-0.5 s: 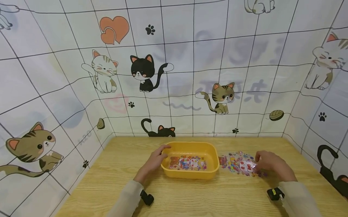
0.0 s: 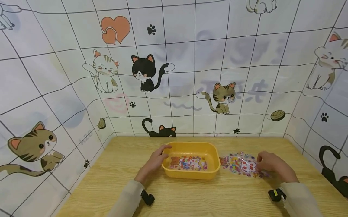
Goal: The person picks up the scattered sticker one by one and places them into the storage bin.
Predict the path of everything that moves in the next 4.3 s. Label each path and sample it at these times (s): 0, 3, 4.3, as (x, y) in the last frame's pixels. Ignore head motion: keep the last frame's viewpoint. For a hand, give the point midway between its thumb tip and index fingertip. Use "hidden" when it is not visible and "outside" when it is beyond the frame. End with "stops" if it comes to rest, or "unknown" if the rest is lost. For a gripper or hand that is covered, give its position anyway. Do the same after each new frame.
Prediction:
clear sticker sheet with white character and red bow: (248, 166) (253, 160) (258, 149)
right hand: (260, 166) (270, 150) (276, 138)

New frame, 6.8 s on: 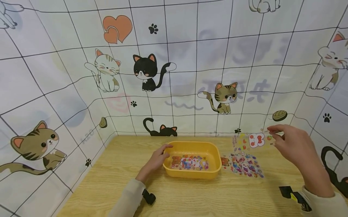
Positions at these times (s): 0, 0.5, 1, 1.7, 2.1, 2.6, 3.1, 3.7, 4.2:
clear sticker sheet with white character and red bow: (254, 140) (254, 141) (254, 141) (246, 137) (244, 136) (237, 135) (231, 137) (219, 138) (204, 143)
right hand: (272, 132) (272, 133) (273, 133) (266, 130) (264, 128) (258, 128) (252, 130) (240, 131) (222, 135)

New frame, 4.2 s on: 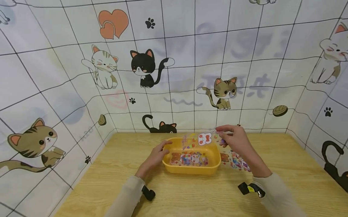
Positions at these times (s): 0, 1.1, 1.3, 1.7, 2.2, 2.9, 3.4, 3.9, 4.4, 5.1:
clear sticker sheet with white character and red bow: (203, 139) (191, 142) (191, 144) (189, 149) (188, 152) (188, 155) (189, 157) stops
right hand: (221, 131) (204, 132) (203, 135) (200, 139) (201, 144) (202, 148) (204, 152) (203, 154) (205, 157) (206, 156)

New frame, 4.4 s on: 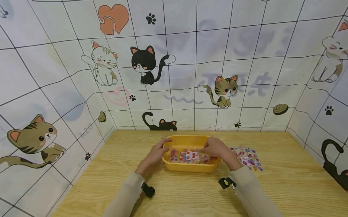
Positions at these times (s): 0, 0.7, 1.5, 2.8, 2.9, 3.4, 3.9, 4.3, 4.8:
right hand: (205, 155) (206, 154) (215, 137) (249, 150) (251, 152) (244, 156) (243, 157) (250, 156) (253, 159)

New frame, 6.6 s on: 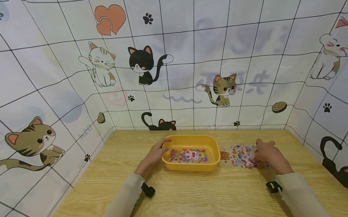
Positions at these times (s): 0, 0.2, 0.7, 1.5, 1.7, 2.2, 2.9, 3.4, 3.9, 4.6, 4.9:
clear sheet of small pink, purple and blue stickers: (247, 156) (247, 156) (248, 155) (252, 145) (251, 141) (249, 136) (240, 134) (225, 130) (216, 132) (207, 137) (201, 140)
right hand: (259, 152) (258, 155) (260, 150) (265, 137) (264, 134) (262, 128) (251, 124) (235, 122) (226, 124) (216, 129) (211, 132)

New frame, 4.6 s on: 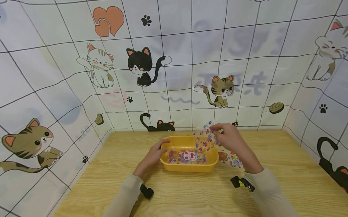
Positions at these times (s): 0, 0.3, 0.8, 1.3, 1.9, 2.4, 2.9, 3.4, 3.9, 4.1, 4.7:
clear sheet of small pink, purple and blue stickers: (205, 138) (199, 140) (190, 145) (185, 148) (185, 152) (184, 154) stops
right hand: (214, 130) (209, 133) (201, 141) (198, 144) (195, 148) (198, 151) (198, 162) (197, 154) (215, 137) (226, 135) (246, 144)

